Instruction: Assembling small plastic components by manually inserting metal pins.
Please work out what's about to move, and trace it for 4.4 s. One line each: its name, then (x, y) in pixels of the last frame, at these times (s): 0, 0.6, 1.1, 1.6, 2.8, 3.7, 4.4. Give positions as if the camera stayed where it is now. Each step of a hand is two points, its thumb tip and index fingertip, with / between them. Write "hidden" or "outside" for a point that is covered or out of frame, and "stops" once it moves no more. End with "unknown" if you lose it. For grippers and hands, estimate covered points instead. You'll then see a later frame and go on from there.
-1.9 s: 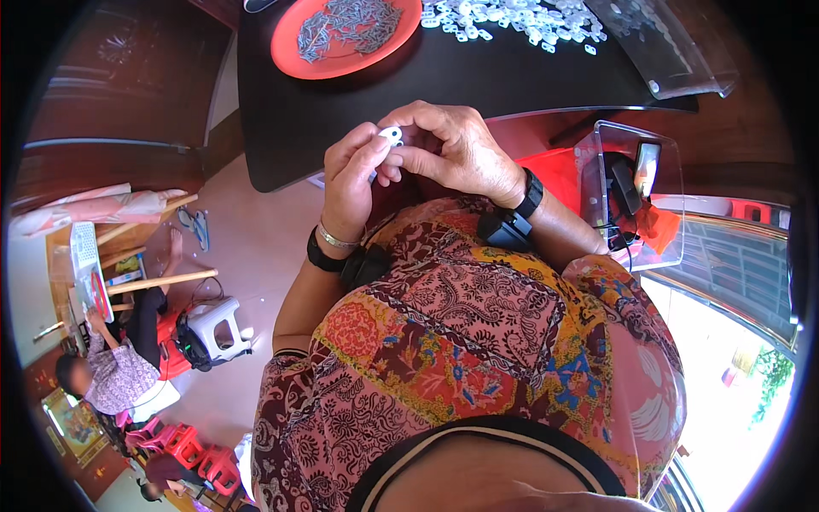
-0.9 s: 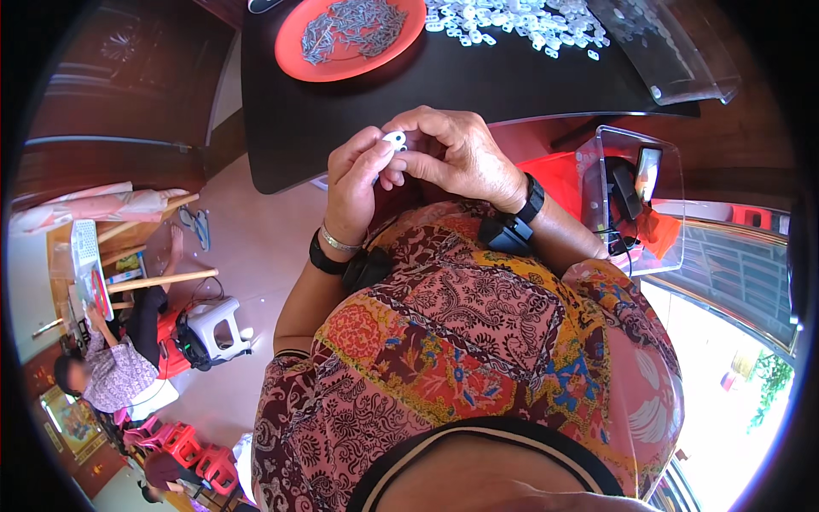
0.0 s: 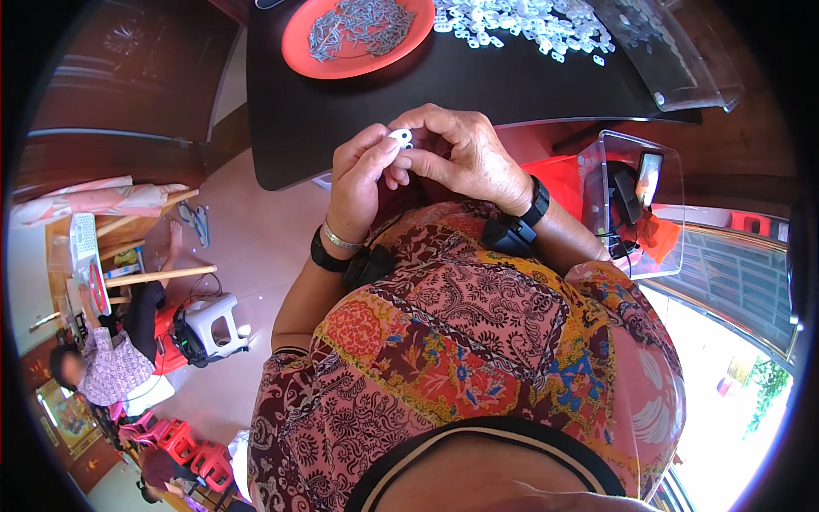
white plastic two-piece assembly: (402, 137) (398, 135) (400, 111) (399, 107) (411, 98) stops
left hand: (390, 136)/(401, 157) (385, 134)/(394, 146) (388, 101)/(392, 125) (388, 103)/(397, 125) (399, 95)/(417, 108) (394, 97)/(415, 111) (389, 94)/(409, 112)
right hand: (401, 160)/(400, 132) (405, 155)/(404, 124) (637, 136)/(645, 125) (536, 66)/(541, 51) (412, 121)/(403, 85) (408, 120)/(402, 91) (402, 118)/(401, 94)

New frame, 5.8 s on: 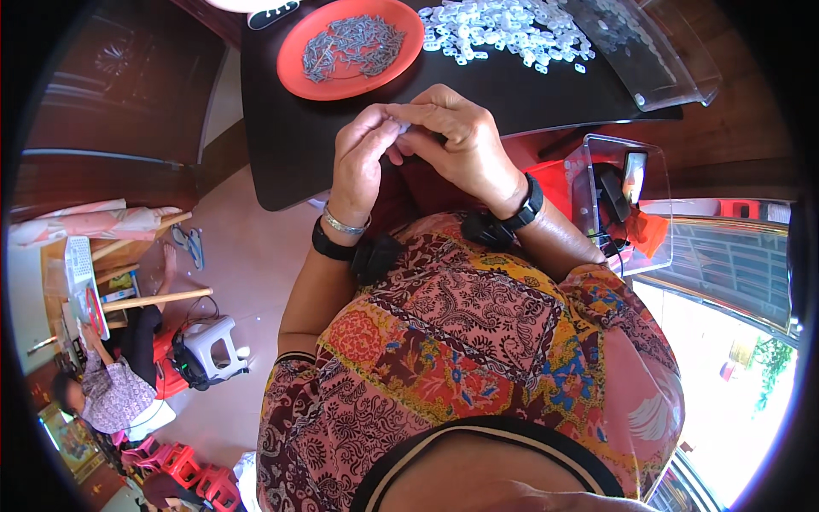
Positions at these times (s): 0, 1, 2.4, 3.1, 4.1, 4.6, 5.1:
white plastic two-piece assembly: (402, 127) (406, 124) (413, 127) (774, 197) hidden hidden hidden
left hand: (392, 118)/(410, 122) (398, 127)/(407, 133) (388, 130)/(394, 149) (384, 132)/(389, 149) (393, 130)/(399, 146) (398, 129)/(406, 145) (394, 118)/(408, 130)
right hand: (407, 139)/(391, 111) (407, 141)/(407, 115) (415, 148)/(414, 129) (761, 183)/(780, 191) (662, 54)/(665, 51) (473, 54)/(478, 49) (415, 97)/(414, 89)

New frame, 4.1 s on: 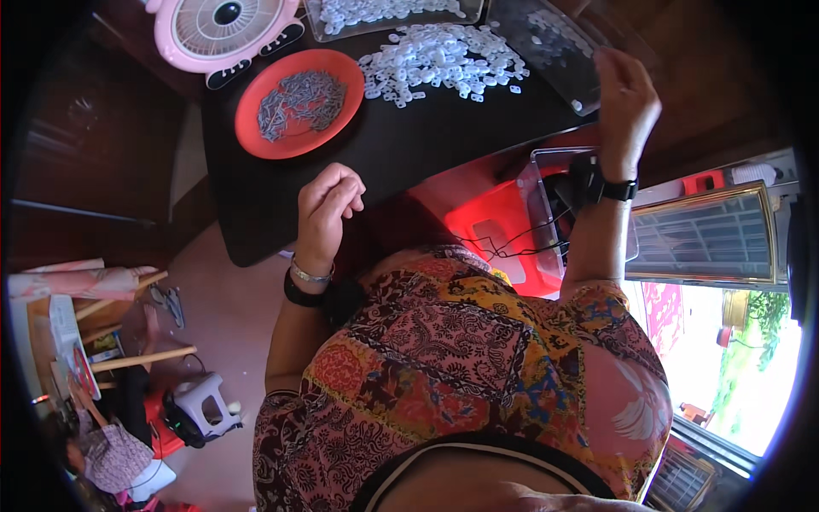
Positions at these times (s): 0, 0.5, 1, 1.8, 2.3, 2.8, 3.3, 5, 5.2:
left hand: (349, 180)/(357, 194) (354, 178)/(363, 192) (349, 169)/(363, 178) (344, 173)/(356, 182) (345, 178)/(352, 192) (348, 180)/(355, 192) stops
right hand: (592, 55)/(595, 51) (417, 93)/(421, 87) (366, 145)/(364, 138) (355, 168)/(349, 171) (414, 117)/(415, 106) (456, 80)/(454, 74) (462, 81)/(453, 75) (371, 146)/(370, 135) (370, 144)/(370, 135)

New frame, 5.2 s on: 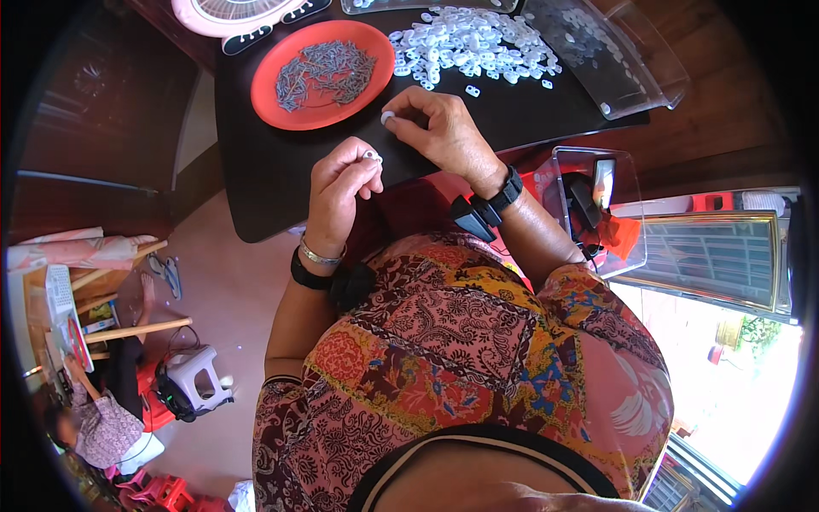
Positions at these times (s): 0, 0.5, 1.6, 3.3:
small white plastic piece with holes: (388, 116) (384, 121) (380, 138) (379, 141)
right hand: (391, 122)/(391, 113) (389, 129)/(383, 113) (386, 135)/(385, 129) (385, 139)/(386, 129)

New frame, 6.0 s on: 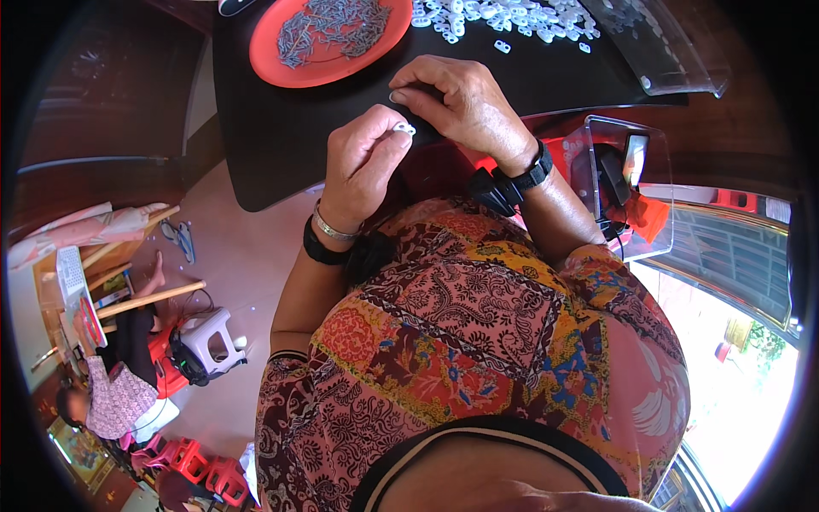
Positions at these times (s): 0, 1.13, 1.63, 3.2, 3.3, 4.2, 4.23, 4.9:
small white plastic piece with holes: (404, 128) (412, 134) (412, 132) hidden (411, 134) (413, 135) (413, 136) (420, 143)

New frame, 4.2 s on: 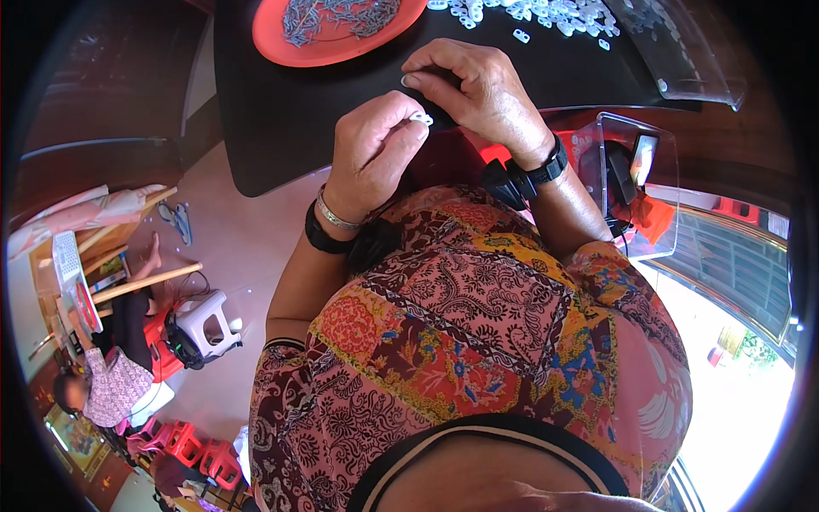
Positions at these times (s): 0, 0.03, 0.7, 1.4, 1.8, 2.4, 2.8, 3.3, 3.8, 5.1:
small white plastic piece with holes: (421, 118) (421, 118) (429, 126) (420, 123) (413, 110) (388, 117) (383, 113) (377, 113) (390, 123) (398, 126)
small white plastic piece with holes: (404, 81) (404, 81) (408, 83) (408, 86) (415, 82) (396, 106) (398, 105) (397, 108) (396, 109) (402, 117)
left hand: (418, 129)/(416, 127) (418, 129)/(416, 127) (425, 133)/(424, 129) (419, 133)/(416, 134) (412, 120)/(413, 125) (383, 120)/(393, 136) (377, 117)/(394, 130) (372, 118)/(383, 133) (386, 126)/(397, 139) (394, 132)/(392, 150)
right hand: (415, 81)/(415, 68) (415, 82)/(415, 69) (418, 84)/(417, 72) (419, 86)/(420, 74) (423, 85)/(426, 71) (409, 105)/(402, 103) (415, 99)/(401, 99) (411, 111)/(397, 98) (408, 110)/(391, 98) (414, 116)/(398, 108)

